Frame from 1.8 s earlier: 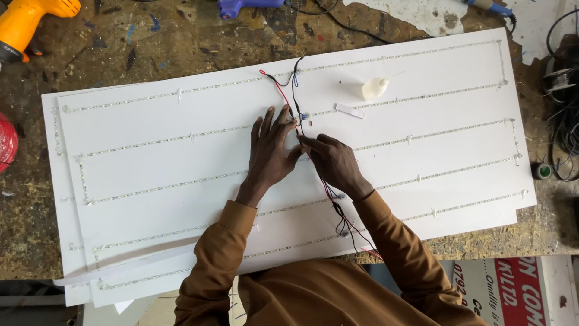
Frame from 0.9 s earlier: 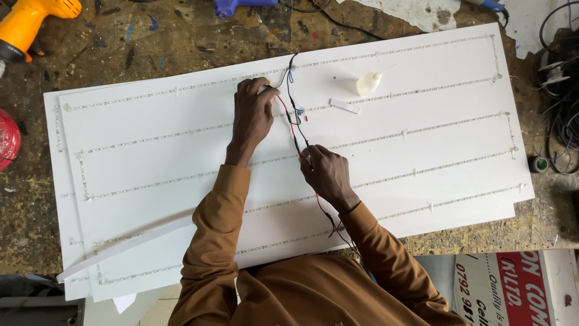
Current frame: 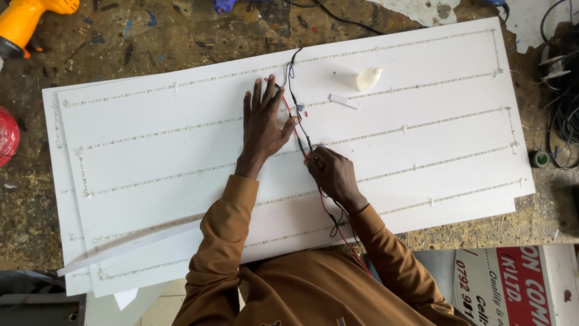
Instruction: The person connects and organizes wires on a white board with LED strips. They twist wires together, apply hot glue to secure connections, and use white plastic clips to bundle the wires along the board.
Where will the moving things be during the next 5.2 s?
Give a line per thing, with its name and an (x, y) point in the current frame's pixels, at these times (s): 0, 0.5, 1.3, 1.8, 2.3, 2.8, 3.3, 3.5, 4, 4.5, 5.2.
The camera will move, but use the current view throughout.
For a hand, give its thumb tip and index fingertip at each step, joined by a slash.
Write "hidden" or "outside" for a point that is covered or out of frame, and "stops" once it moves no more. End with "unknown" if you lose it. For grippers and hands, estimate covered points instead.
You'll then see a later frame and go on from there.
red, black and blue wire bundle: (306, 147) (310, 162) (317, 168) (323, 187) (317, 177) (318, 177) (318, 175) (320, 173) (313, 166) stops
left hand: (296, 118)/(285, 91) (298, 128)/(289, 99) (299, 141)/(293, 115) (298, 141)/(295, 114) (299, 135)/(291, 112) (299, 137)/(290, 113) (298, 138)/(291, 114) stops
right hand: (311, 162)/(310, 159) (310, 195)/(312, 157) (322, 223)/(329, 198) (333, 257)/(340, 228) (316, 236)/(319, 221) (318, 247)/(318, 232) (316, 236)/(313, 217) (313, 230)/(310, 216) (315, 193)/(317, 175) (314, 187)/(311, 173) (316, 190)/(311, 179)

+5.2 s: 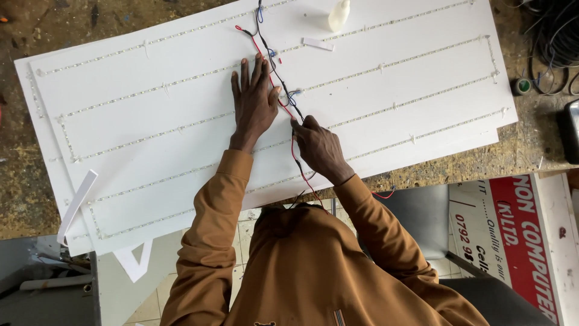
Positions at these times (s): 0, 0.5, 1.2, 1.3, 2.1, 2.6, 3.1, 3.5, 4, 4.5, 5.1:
red, black and blue wire bundle: (294, 112) (292, 111) (294, 114) (294, 114) (292, 130) (279, 110) (284, 108) stops
left hand: (276, 88)/(266, 60) (276, 88)/(266, 61) (277, 87)/(267, 60) (277, 87)/(267, 62) (274, 90)/(268, 67) (276, 89)/(262, 64) (281, 90)/(263, 40) (282, 88)/(263, 37) (285, 89)/(271, 48) (285, 88)/(260, 31) (283, 90)/(264, 42)
right hand: (297, 134)/(292, 123) (295, 139)/(295, 120) (296, 159)/(295, 125) (296, 159)/(295, 127) (262, 73)/(256, 58) (274, 58)/(268, 43) (277, 63)/(270, 56) (280, 65)/(272, 52) (282, 71)/(278, 60) (283, 67)/(279, 55) (278, 71)/(272, 65)

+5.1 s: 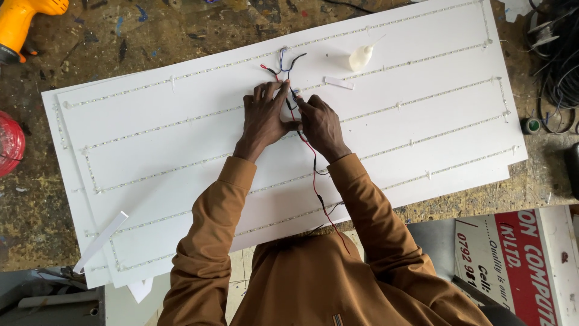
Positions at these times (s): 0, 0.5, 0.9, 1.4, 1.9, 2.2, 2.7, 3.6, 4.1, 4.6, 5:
left hand: (305, 127)/(288, 82) (307, 126)/(288, 85) (306, 126)/(289, 85) (305, 127)/(290, 85) (301, 127)/(289, 95) (301, 125)/(291, 90) (308, 128)/(290, 89) (305, 126)/(293, 85) stops
right hand: (301, 109)/(295, 103) (300, 114)/(293, 104) (301, 121)/(292, 106) (298, 74)/(293, 57) (290, 89)/(283, 62) (295, 112)/(291, 99) (302, 119)/(295, 107) (311, 117)/(296, 99) (308, 122)/(291, 101) (324, 132)/(317, 127) (318, 154)/(310, 142)

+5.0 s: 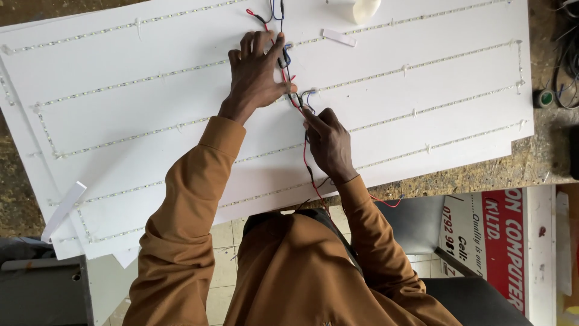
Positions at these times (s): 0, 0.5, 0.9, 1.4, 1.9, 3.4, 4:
right hand: (312, 124)/(303, 110) (309, 125)/(297, 104) (308, 132)/(291, 109) (308, 130)/(302, 103) (310, 131)/(294, 106) (315, 135)/(303, 111) (316, 136)/(303, 114)

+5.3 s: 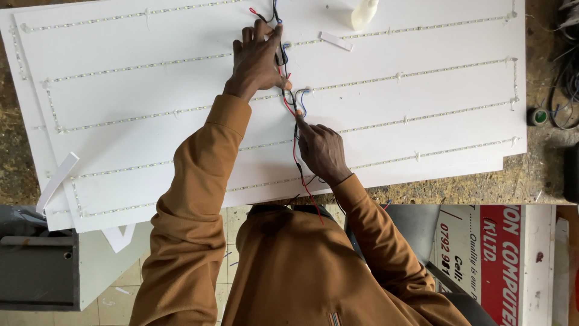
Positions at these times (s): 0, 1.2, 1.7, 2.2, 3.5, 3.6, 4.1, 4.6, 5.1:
red, black and blue wire bundle: (294, 109) (300, 119) (297, 116) (296, 120) (300, 125) stops
left hand: (290, 91)/(279, 26) (290, 89)/(277, 28) (291, 90)/(278, 30) (292, 91)/(280, 31) (291, 89)/(280, 41) (290, 90)/(280, 41) (291, 90)/(280, 32) stops
right hand: (305, 134)/(296, 111) (317, 146)/(310, 130) (287, 144)/(298, 125) (301, 147)/(294, 131) (313, 154)/(305, 144) (313, 155)/(305, 145) (315, 159)/(313, 141) (317, 157)/(315, 143) (323, 150)/(327, 134)

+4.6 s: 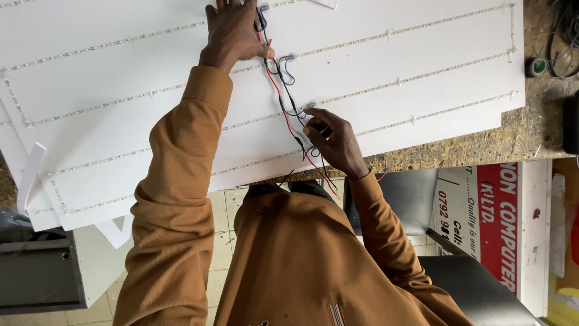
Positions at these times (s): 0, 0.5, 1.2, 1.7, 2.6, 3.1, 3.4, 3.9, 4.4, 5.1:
red, black and blue wire bundle: (287, 98) (287, 98) (283, 97) (284, 95) (280, 90) stops
short white plastic strip: (325, 3) (325, 3) (325, 3) (325, 3) (310, 14) (277, 37) (273, 44) (312, 33) hidden hidden
left hand: (272, 60)/(256, 3) (274, 60)/outside (274, 63)/outside (274, 64)/outside (273, 62)/outside (275, 62)/outside (275, 64)/outside stops
right hand: (307, 129)/(304, 115) (312, 121)/(316, 104) (297, 126)/(296, 122) (300, 126)/(295, 121) (312, 18)/(304, 12) (278, 42)/(275, 35) (279, 50)/(271, 41) (316, 44)/(304, 30) (294, 50)/(281, 44) (270, 34)/(286, 24)

